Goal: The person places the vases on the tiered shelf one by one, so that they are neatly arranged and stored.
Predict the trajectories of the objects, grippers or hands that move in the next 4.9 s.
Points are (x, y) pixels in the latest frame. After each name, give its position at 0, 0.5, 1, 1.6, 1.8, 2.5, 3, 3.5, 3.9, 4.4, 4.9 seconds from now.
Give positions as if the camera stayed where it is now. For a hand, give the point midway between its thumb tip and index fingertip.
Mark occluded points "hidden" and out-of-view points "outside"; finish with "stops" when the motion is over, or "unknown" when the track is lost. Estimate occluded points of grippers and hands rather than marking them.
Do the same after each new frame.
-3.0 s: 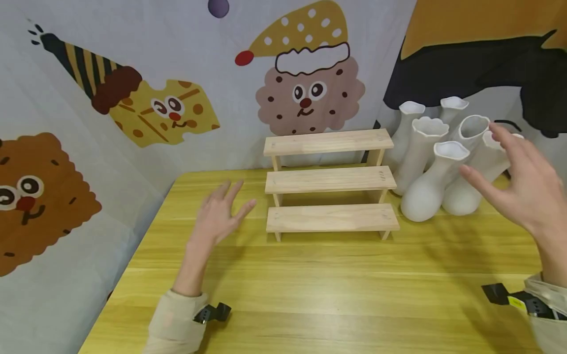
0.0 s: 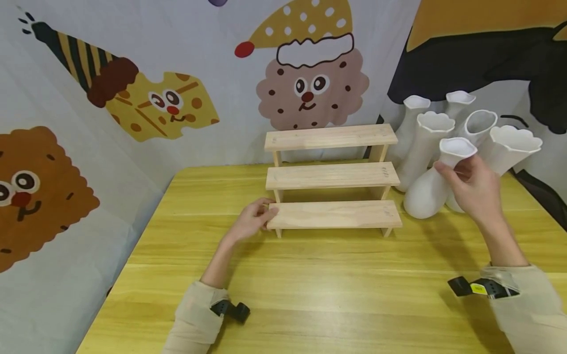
white bulbous narrow-neck vase: (435, 180) (438, 178) (449, 172) (435, 176) (423, 177) (376, 181) (347, 180) (322, 183) (308, 183) (300, 185) (295, 185)
right hand: (444, 159) (451, 155) (467, 143) (450, 147) (435, 149) (383, 155) (350, 155) (321, 158) (306, 159) (296, 162) (290, 161)

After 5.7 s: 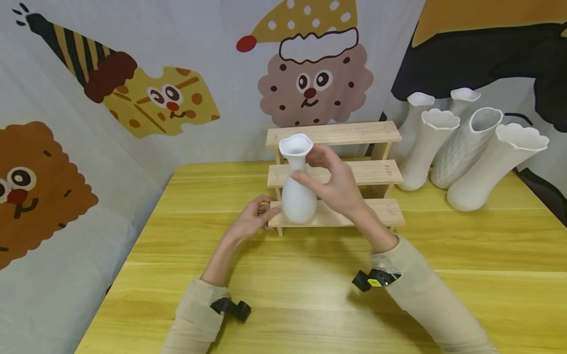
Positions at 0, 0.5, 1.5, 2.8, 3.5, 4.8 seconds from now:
right hand: (301, 163) (325, 158) (387, 155) (508, 134) (548, 129) (511, 148)

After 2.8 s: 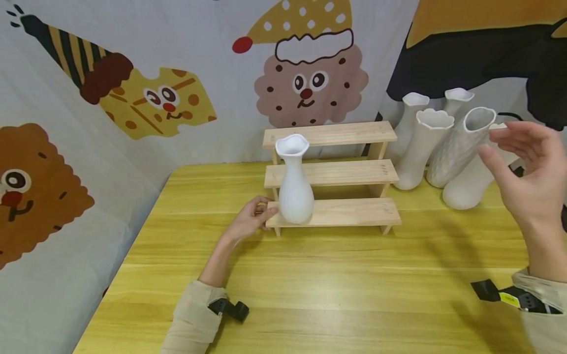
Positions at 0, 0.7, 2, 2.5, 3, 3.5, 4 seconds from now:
wide white scalloped vase: (478, 172) (478, 172) (485, 167) (486, 167) (485, 166) (489, 160) (476, 158)
right hand: (500, 133) (539, 128) (504, 147) (504, 149) (506, 146) (514, 137) (492, 137)

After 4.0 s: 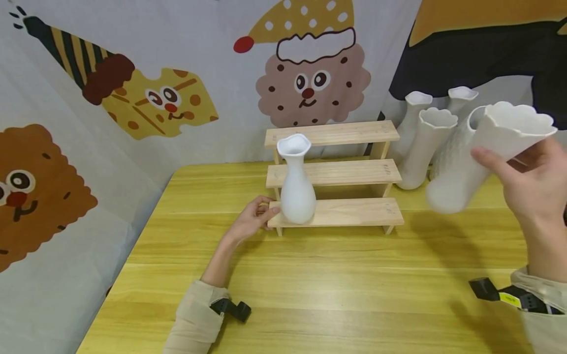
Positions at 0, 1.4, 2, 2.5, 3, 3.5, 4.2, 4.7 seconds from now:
wide white scalloped vase: (480, 158) (392, 171) (375, 173) (368, 176) stops
right hand: (497, 137) (397, 153) (377, 156) (370, 160) (370, 160) (377, 165) (403, 170) (439, 159)

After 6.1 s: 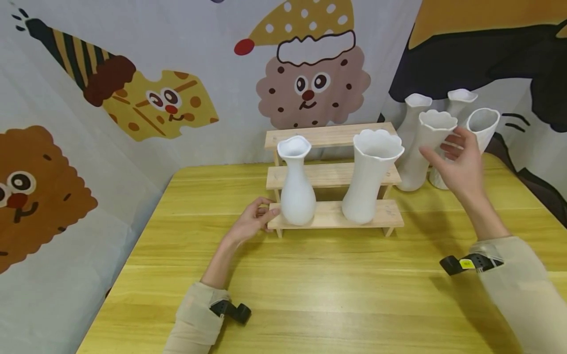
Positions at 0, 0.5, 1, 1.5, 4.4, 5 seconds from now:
slim white scalloped vase: (423, 150) (423, 150) (421, 151) (421, 151) (394, 35) (338, 59)
right hand: (442, 136) (437, 128) (438, 121) (439, 123) outside outside

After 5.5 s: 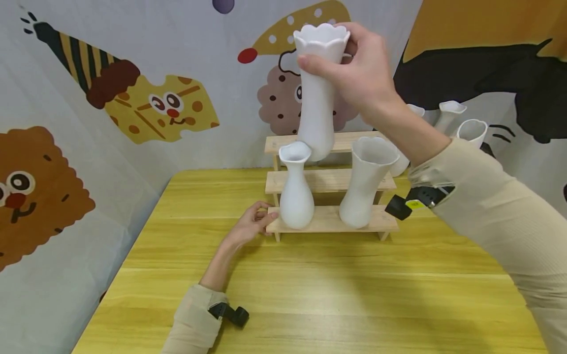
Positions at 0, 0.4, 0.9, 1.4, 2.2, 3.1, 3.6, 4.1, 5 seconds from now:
slim white scalloped vase: (318, 96) (310, 110) (304, 123) (299, 131) stops
right hand: (315, 46) (307, 64) (301, 80) (296, 93) (294, 104) (296, 102) (303, 95) (319, 86) (387, 71)

